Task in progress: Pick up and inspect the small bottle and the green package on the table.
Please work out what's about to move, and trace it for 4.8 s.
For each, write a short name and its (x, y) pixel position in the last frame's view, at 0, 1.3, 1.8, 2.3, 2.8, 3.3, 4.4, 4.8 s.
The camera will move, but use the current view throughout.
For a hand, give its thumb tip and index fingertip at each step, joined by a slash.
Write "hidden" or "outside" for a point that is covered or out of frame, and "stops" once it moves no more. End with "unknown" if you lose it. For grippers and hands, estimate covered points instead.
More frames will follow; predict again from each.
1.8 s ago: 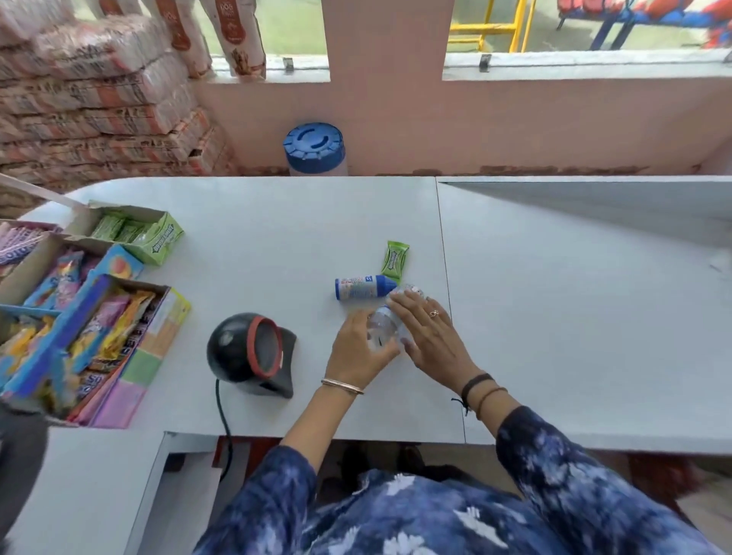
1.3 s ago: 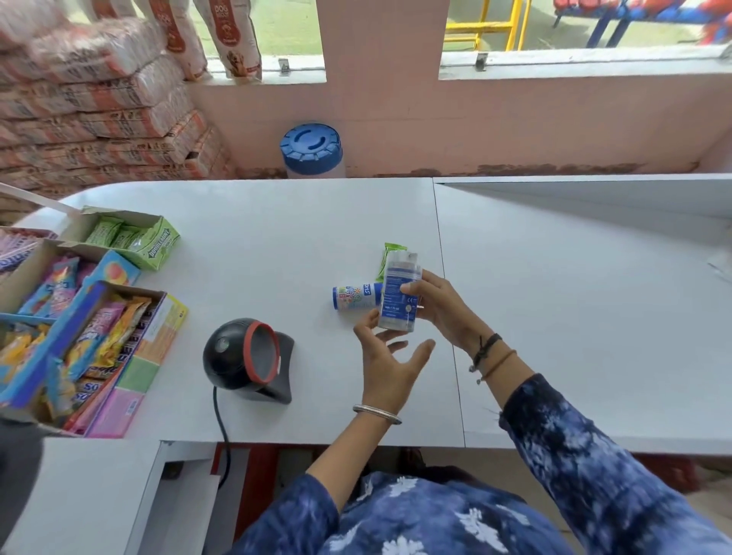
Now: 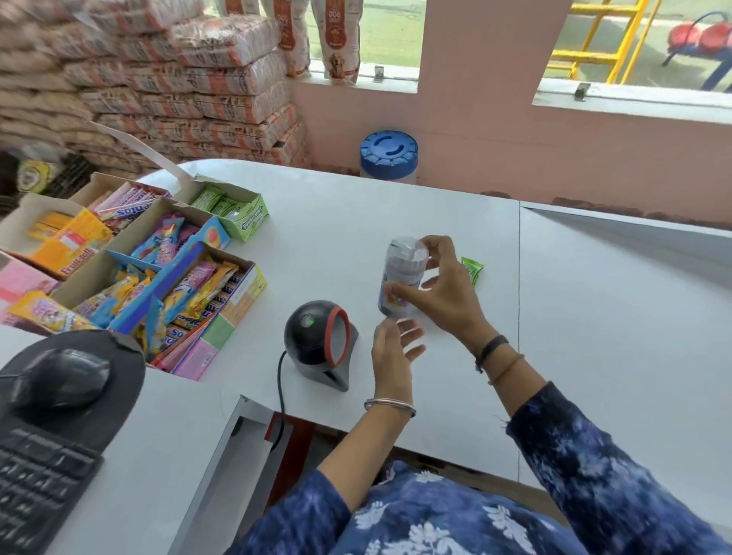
clear small bottle with blue label: (403, 277) (430, 239) stops
small bottle with blue pointed cap: hidden (466, 270) (392, 303) (402, 291) (405, 256) stops
small green packet: (470, 271) (470, 271) (470, 271) (470, 271) (466, 272) (455, 289) (483, 293) (440, 328)
left hand: (394, 318)/(406, 311) (476, 314)/(454, 299) (389, 333)/(401, 322) (421, 327)/(384, 296) (414, 268)/(403, 255) (452, 304)/(440, 294) (477, 308)/(482, 303) (428, 326)/(447, 320)
right hand: (386, 286)/(418, 248) (481, 237)/(453, 238) (389, 301)/(395, 275) (395, 295)/(401, 267) (449, 296)/(465, 266) (471, 283)/(463, 285) (499, 306)/(499, 306) (443, 336)/(445, 322)

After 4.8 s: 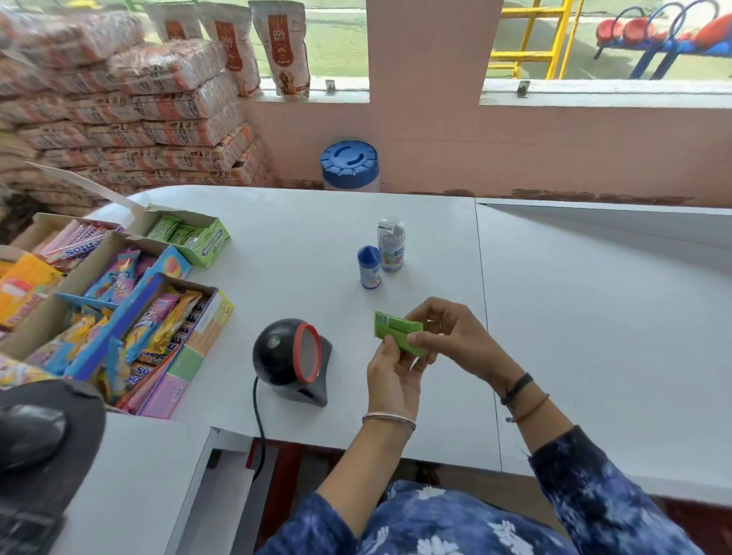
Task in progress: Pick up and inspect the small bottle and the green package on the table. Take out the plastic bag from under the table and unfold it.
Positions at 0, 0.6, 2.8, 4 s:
small green packet: (400, 333) (390, 332) (409, 284) (409, 284)
white plastic bag: hidden hidden outside (543, 186)
left hand: (394, 332)/(412, 324) (386, 335)/(353, 325) outside (512, 165)/(507, 180)
right hand: (408, 340)/(408, 326) (407, 336)/(399, 327) outside (575, 122)/(602, 148)

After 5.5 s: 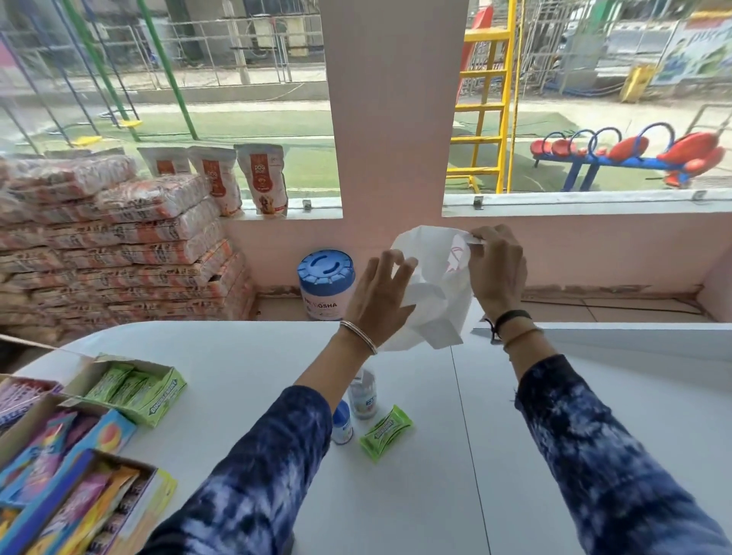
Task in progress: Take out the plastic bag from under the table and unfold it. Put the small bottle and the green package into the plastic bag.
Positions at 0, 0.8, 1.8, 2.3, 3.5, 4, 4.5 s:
clear small bottle with blue label: (363, 394) (363, 394) (359, 330) (355, 341) stops
small bottle with blue pointed cap: (341, 422) (341, 422) (341, 422) (337, 418) (345, 369) stops
small green packet: (385, 431) (385, 431) (385, 431) (385, 431) (381, 432) (371, 357) (341, 381)
white plastic bag: (429, 286) (380, 281) (351, 334) (359, 335) stops
left hand: (411, 308)/(408, 270) (382, 285)/(383, 279) (326, 333)/(331, 336) (328, 335)/(335, 337) (330, 348)/(336, 352) (332, 348)/(337, 352) (336, 350)/(343, 355)
right hand: (486, 244)/(476, 233) (423, 244)/(410, 233) (358, 336)/(364, 316) (325, 438)/(332, 399) (388, 432)/(413, 412) (374, 368)/(380, 372) (370, 337)/(389, 333)

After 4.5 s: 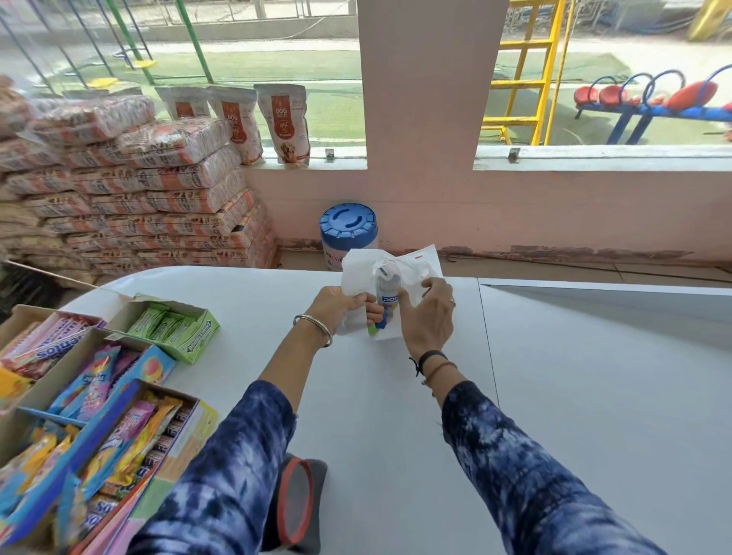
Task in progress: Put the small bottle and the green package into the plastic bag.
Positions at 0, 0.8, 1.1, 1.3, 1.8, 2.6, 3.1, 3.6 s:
small bottle with blue pointed cap: (379, 319) (383, 323) (388, 329) (390, 332) (390, 334) hidden hidden hidden
small green packet: (373, 330) (378, 334) (384, 339) hidden hidden hidden hidden (419, 336)
white plastic bag: (391, 289) (407, 298) (405, 300) (403, 301) (402, 301) (407, 298) (413, 300) (419, 302)
left hand: (369, 300)/(376, 304) (377, 296)/(383, 299) (383, 300)/(390, 305) (386, 299)/(396, 305) (386, 298)/(395, 303) (384, 260)/(395, 269) unknown
right hand: (403, 288)/(423, 286) (467, 288)/(461, 299) (457, 281)/(482, 284) (437, 315)/(453, 305) (446, 300)/(429, 323) (437, 228)/(429, 224) unknown

